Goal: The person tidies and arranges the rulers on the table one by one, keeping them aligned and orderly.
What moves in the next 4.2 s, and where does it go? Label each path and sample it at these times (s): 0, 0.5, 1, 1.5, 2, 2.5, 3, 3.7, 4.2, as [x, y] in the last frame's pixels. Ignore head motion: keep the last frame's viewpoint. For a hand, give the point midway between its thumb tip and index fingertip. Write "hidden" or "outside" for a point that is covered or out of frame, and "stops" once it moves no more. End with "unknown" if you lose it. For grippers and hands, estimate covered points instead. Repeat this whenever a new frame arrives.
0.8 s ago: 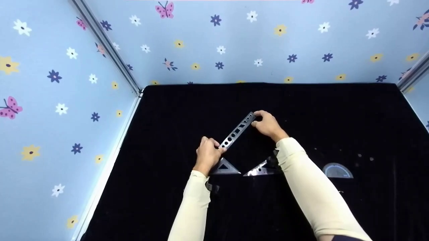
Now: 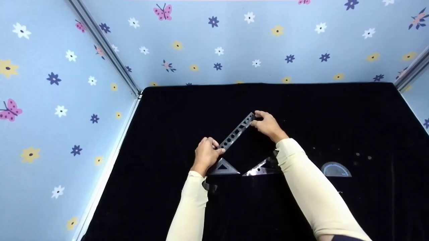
straight stencil ruler with cut-out shapes: [237, 132] [238, 134] [239, 135] [239, 134] [239, 134] [238, 133] [231, 138] [218, 144] [213, 146]
left hand: [217, 145] [216, 145] [216, 146] [214, 145] [214, 143] [213, 145] [208, 151] [197, 159] [193, 164]
right hand: [248, 114] [251, 115] [251, 116] [254, 116] [256, 115] [253, 113] [246, 117] [233, 120] [224, 122]

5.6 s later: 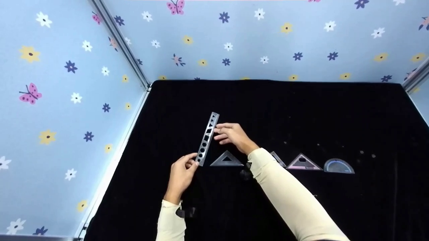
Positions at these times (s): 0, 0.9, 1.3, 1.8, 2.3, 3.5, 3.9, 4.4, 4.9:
right hand: [212, 126] [210, 128] [210, 129] [208, 131] [209, 131] [209, 131] [211, 130] [223, 129] [243, 130]

